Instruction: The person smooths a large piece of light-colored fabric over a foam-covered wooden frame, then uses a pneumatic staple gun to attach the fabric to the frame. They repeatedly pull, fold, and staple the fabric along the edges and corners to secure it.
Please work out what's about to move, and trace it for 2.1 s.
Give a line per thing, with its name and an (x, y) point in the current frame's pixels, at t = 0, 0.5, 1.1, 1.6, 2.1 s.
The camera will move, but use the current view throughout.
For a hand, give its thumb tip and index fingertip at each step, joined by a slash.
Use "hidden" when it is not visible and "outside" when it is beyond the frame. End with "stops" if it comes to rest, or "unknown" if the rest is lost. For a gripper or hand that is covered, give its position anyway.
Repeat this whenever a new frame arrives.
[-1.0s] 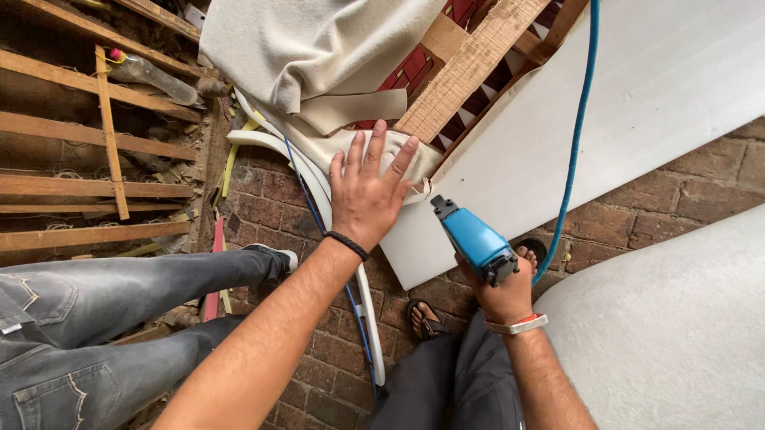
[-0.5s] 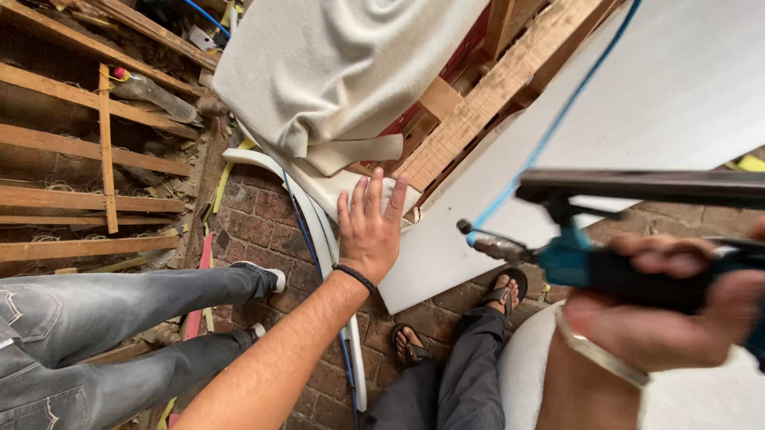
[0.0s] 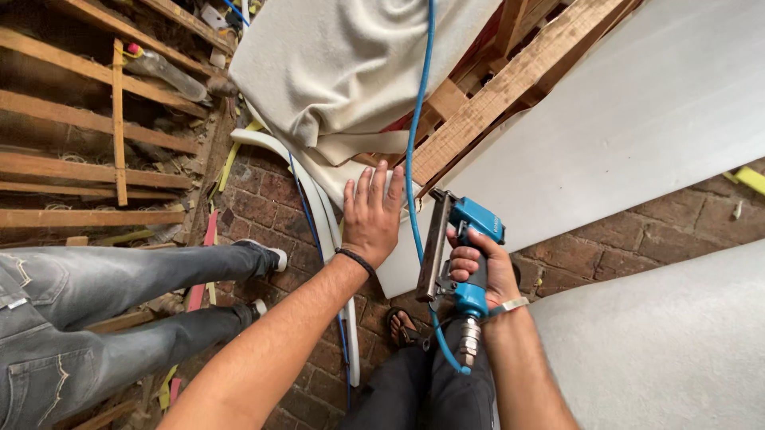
blue pneumatic staple gun: (464, 253) (433, 261) (423, 267) (443, 260) (432, 245)
large cream upholstery fabric: (341, 78) (330, 100) stops
left hand: (390, 203)/(396, 168) (386, 208)/(388, 171) (367, 230)/(380, 176) stops
right hand: (474, 230)/(453, 232) (437, 236)/(428, 247) (422, 244)/(411, 256) (436, 242)/(423, 251) (415, 231)/(416, 241)

